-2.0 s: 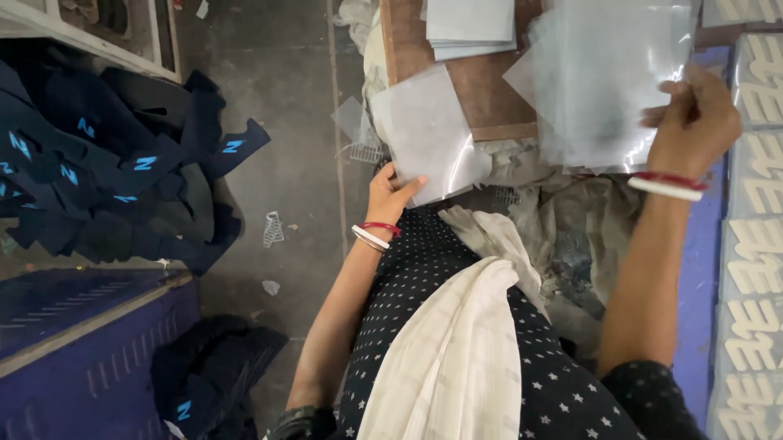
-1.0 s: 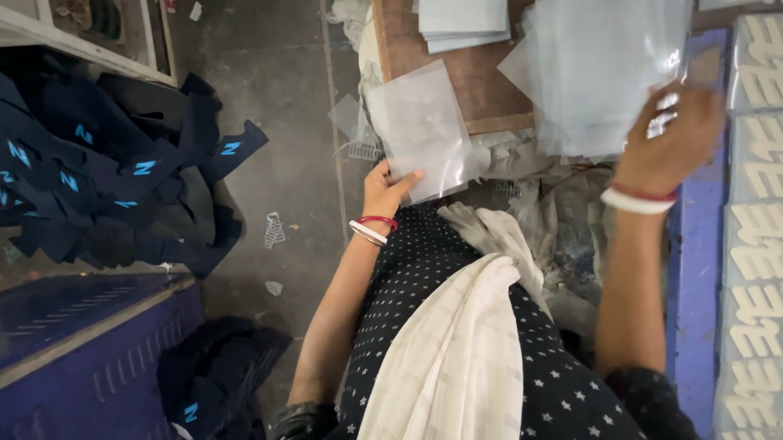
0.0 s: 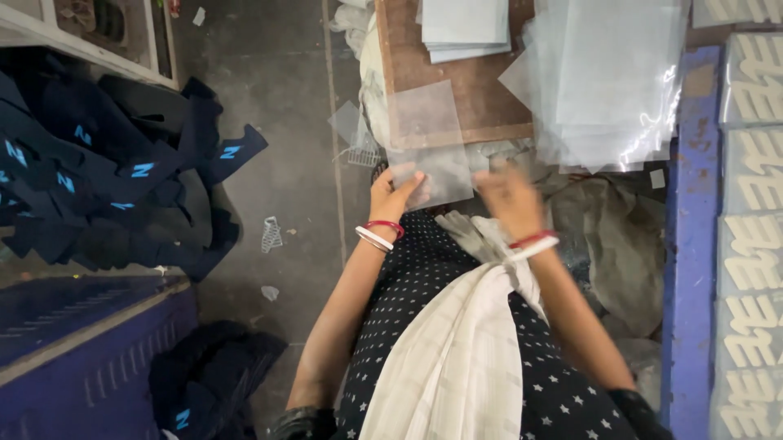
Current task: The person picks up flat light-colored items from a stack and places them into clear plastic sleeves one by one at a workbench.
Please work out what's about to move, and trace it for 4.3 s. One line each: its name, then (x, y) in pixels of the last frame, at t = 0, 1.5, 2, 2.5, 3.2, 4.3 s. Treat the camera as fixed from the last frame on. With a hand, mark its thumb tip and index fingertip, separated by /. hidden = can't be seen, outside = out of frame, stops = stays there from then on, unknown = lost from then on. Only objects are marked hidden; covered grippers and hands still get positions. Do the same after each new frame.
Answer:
stack of pale plastic sheets: (465, 24) (465, 24) (465, 24) (465, 24) (545, 28) outside
clear plastic sheet: (350, 125) (458, 70) (473, 26) (420, 166) hidden hidden
right hand: (493, 172)/(501, 162) (463, 110)/(473, 100) (487, 53)/(509, 30) (479, 170)/(472, 151) (523, 87)/(559, 53) (520, 51)/outside

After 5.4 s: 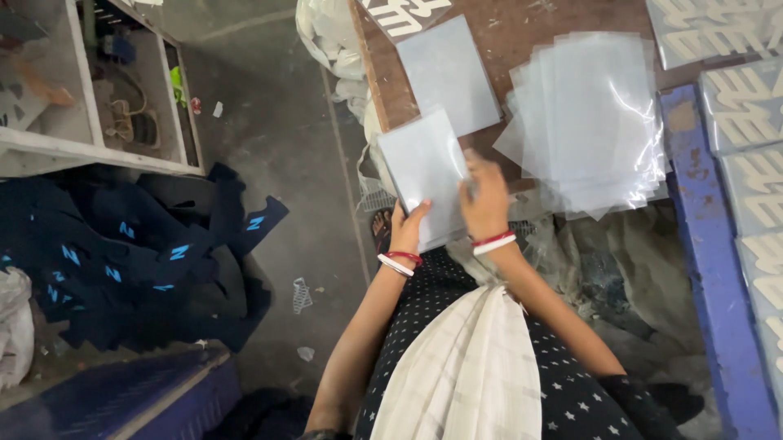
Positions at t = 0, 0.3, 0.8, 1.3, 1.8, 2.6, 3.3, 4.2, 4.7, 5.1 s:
thick bunch of pale plastic sheets: (426, 177) (432, 173) (438, 174) (433, 169) (442, 170) (439, 165) (442, 167) stops
clear plastic sheet: hidden (441, 161) (599, 103) hidden hidden hidden hidden hidden hidden hidden
clear plastic sheet: hidden hidden hidden (433, 156) (604, 104) hidden hidden hidden hidden hidden
right hand: (459, 184)/(458, 156) (473, 166)/(476, 158) (635, 134)/(648, 119) (462, 188)/(465, 161) (616, 145)/(616, 133) (434, 216)/(450, 186) (454, 209)/(453, 199) (509, 190)/(514, 181) (630, 139)/(636, 125) (477, 198)/(489, 186)

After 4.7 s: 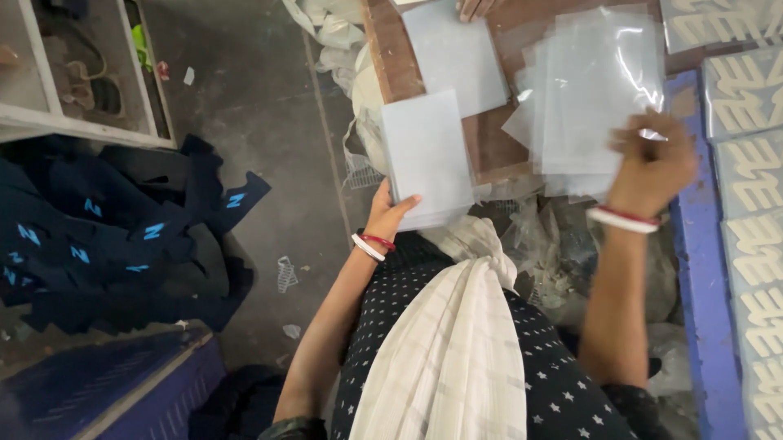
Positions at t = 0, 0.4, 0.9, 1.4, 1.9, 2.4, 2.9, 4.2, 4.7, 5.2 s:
clear plastic sheet: hidden hidden hidden (433, 155) (604, 90) hidden hidden hidden hidden hidden
left hand: (418, 198)/(409, 175) (424, 196)/(413, 175) (424, 195)/(413, 176) (429, 192)/(415, 174) (426, 190)/(413, 175) (425, 189)/(410, 175) (402, 186)/(411, 173) (429, 192)/(420, 166) (423, 187)/(416, 174) (407, 194)/(398, 181)
right hand: (630, 124)/(638, 109) (470, 184)/(482, 171) (649, 120)/(655, 107) (454, 183)/(463, 171) (602, 148)/(608, 133) (450, 191)/(465, 168) (466, 183)/(474, 167) (451, 191)/(448, 181) (453, 194)/(440, 176) (581, 204)/(585, 199)

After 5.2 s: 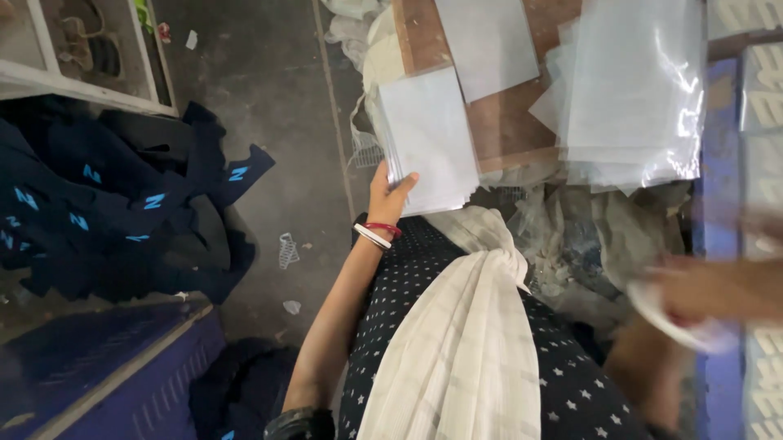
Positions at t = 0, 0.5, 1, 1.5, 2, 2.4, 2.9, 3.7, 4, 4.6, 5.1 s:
thick bunch of pale plastic sheets: (427, 141) (441, 132) (438, 119) stops
clear plastic sheet: hidden (538, 143) (502, 151) (466, 146) (486, 136) (635, 82) hidden hidden hidden hidden hidden
clear plastic sheet: hidden hidden hidden hidden (472, 156) (388, 123) (534, 141) hidden hidden hidden hidden
left hand: (416, 175)/(407, 161) (432, 162)/(418, 141) (418, 154)/(409, 142) (463, 171)/(460, 119) (466, 163)/(463, 127) (356, 136)/(359, 113) (421, 148)/(427, 126) (423, 155)/(400, 136) (418, 151)/(402, 135) (426, 152)/(407, 136) (427, 152)/(410, 135)
right hand: (595, 193)/(599, 188) (553, 202)/(549, 190) (514, 196)/(505, 197) (464, 162)/(479, 124) (492, 152)/(488, 144) (717, 60)/(718, 56) (565, 145)/(576, 121) (456, 153)/(483, 126) (486, 137)/(487, 125) (480, 154)/(497, 128) (512, 133)/(518, 116)

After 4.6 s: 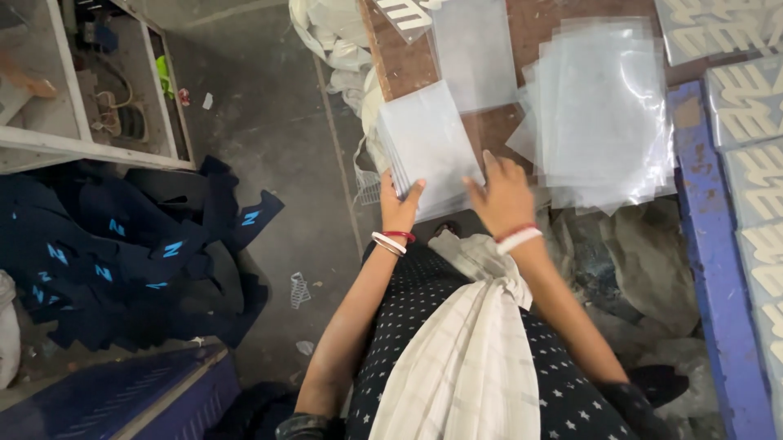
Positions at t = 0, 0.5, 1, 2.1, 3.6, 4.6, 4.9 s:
clear plastic sheet: hidden hidden hidden hidden hidden (501, 107) (539, 116)
left hand: (422, 180)/(404, 166) (424, 179)/(406, 164) (427, 179)/(409, 165) (427, 179)/(411, 164) (422, 183)/(405, 166) (422, 180)/(381, 153) (424, 180)/(389, 148)
right hand: (472, 179)/(487, 154) (501, 158)/(505, 142) (478, 169)/(492, 150) (671, 127)/(676, 111) (566, 185)/(545, 193) (546, 143)/(546, 139) (568, 139)/(568, 137)

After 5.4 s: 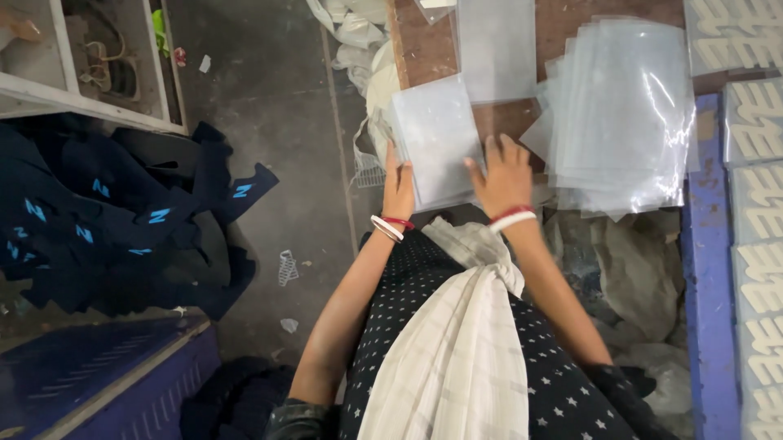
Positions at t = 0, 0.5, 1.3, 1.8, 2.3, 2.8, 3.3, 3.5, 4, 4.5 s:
left hand: (408, 166)/(394, 143) (412, 164)/(397, 140) (414, 165)/(398, 141) (414, 163)/(404, 146) (424, 160)/(422, 143) (425, 170)/(412, 149) (426, 169)/(416, 148) (427, 170)/(418, 149) (430, 167)/(419, 149) (428, 165)/(425, 146)
right hand: (469, 161)/(489, 139) (546, 145)/(553, 129) (473, 165)/(476, 150) (438, 177)/(457, 148) (447, 179)/(451, 162) (527, 153)/(524, 130) (574, 149)/(586, 133) (469, 155)/(486, 137) (662, 108)/(679, 90) (433, 181)/(444, 144)

